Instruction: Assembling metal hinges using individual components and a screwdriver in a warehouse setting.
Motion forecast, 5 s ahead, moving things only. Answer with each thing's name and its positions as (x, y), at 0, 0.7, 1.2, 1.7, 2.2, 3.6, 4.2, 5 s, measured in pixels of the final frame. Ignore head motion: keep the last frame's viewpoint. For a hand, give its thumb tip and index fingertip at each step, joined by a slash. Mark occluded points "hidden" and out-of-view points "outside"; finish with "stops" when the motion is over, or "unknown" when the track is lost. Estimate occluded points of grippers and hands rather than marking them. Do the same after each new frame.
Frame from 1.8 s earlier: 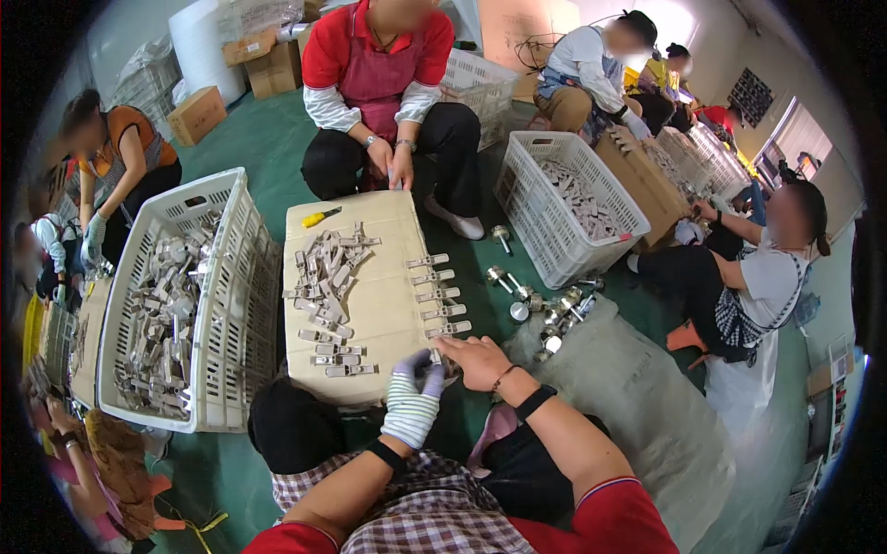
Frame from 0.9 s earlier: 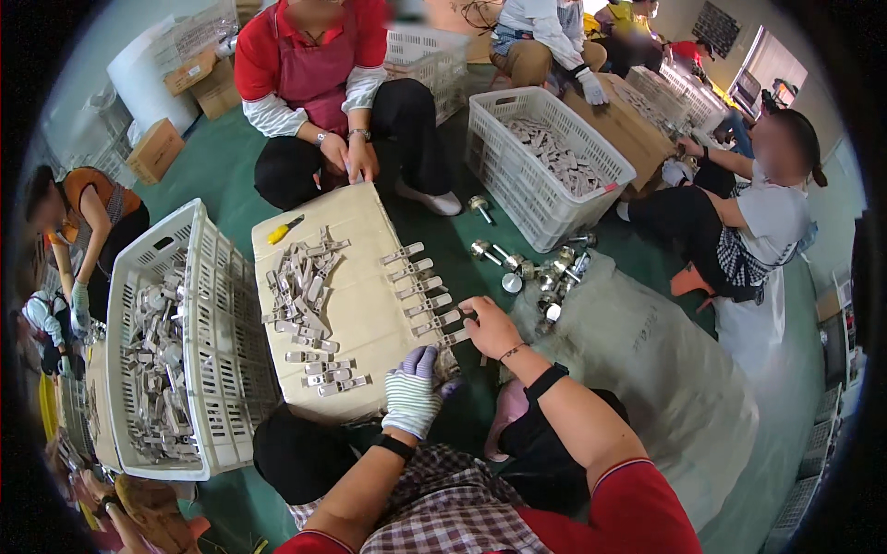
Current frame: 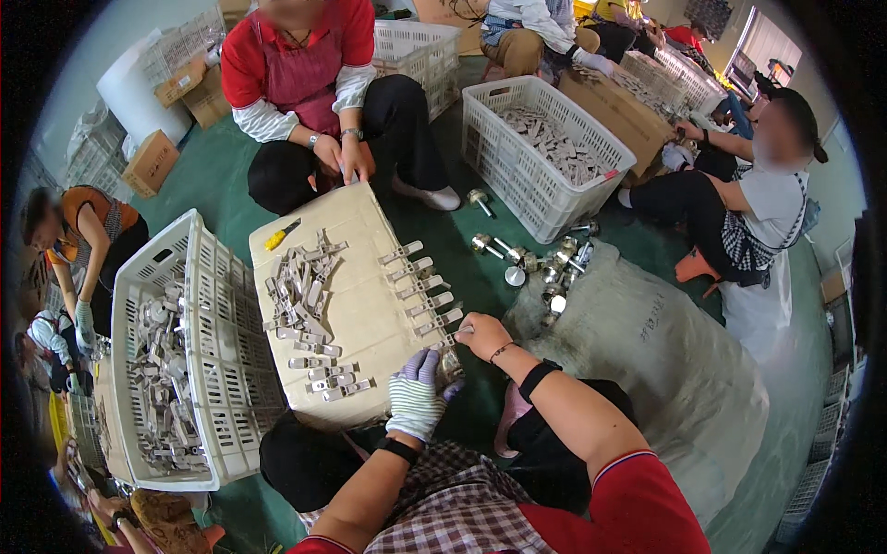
bunch of metal hinge clips: (448, 357) (437, 343) (429, 329) (430, 329) (425, 326) (437, 319) (423, 309) (419, 294)
left hand: (457, 387)/(435, 353) (443, 356)/(421, 333) (425, 331)/(411, 325) (424, 322)/(416, 324) (403, 333)/(401, 329) (443, 340)/(409, 321) (434, 322)/(410, 315) (412, 330)/(382, 314)
right hand: (457, 336)/(464, 330) (460, 334)/(462, 329) (456, 333)/(462, 318) (437, 347)/(428, 315) (439, 340)/(429, 318) (431, 315)/(425, 299) (443, 318)/(412, 290) (433, 308)/(412, 282)

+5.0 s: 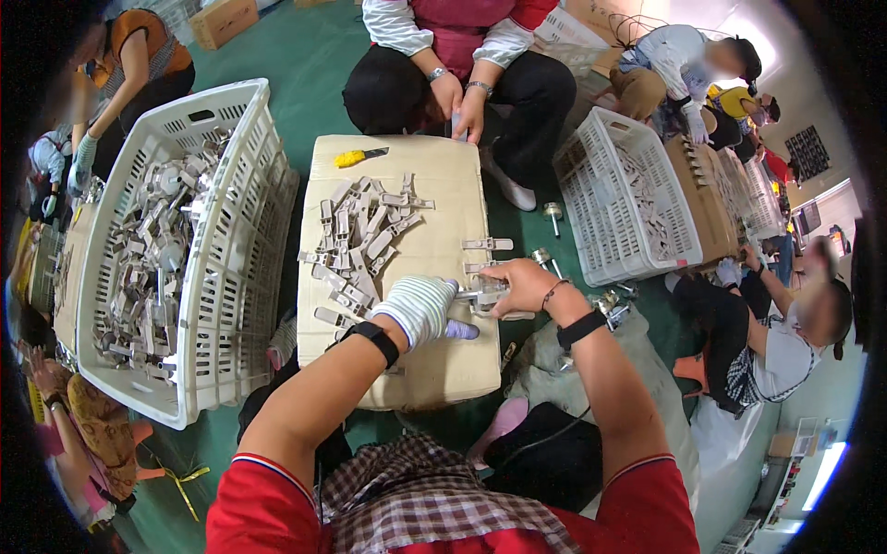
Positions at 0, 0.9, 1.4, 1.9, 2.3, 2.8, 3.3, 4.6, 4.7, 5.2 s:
bunch of metal hinge clips: (491, 296) (499, 281) (489, 265) (479, 262) (483, 249) (490, 245) (487, 237) (481, 206) (482, 199) (474, 180)
left hand: (473, 333)/(442, 298) (497, 303)/(472, 272) (495, 285)/(468, 273) (477, 302)/(451, 264) (478, 292)/(451, 258) (473, 281)/(448, 244) (487, 249)/(469, 228) (477, 222)/(454, 202) (481, 214)/(458, 196) (465, 182)/(470, 171)
right hand: (497, 316)/(483, 277) (494, 287)/(483, 253) (494, 298)/(487, 250) (488, 279)/(479, 234) (491, 267)/(480, 232) (486, 247)/(476, 235) (474, 231)/(475, 218) (474, 198)/(468, 188) (471, 192)/(468, 185) (476, 197)/(471, 159)

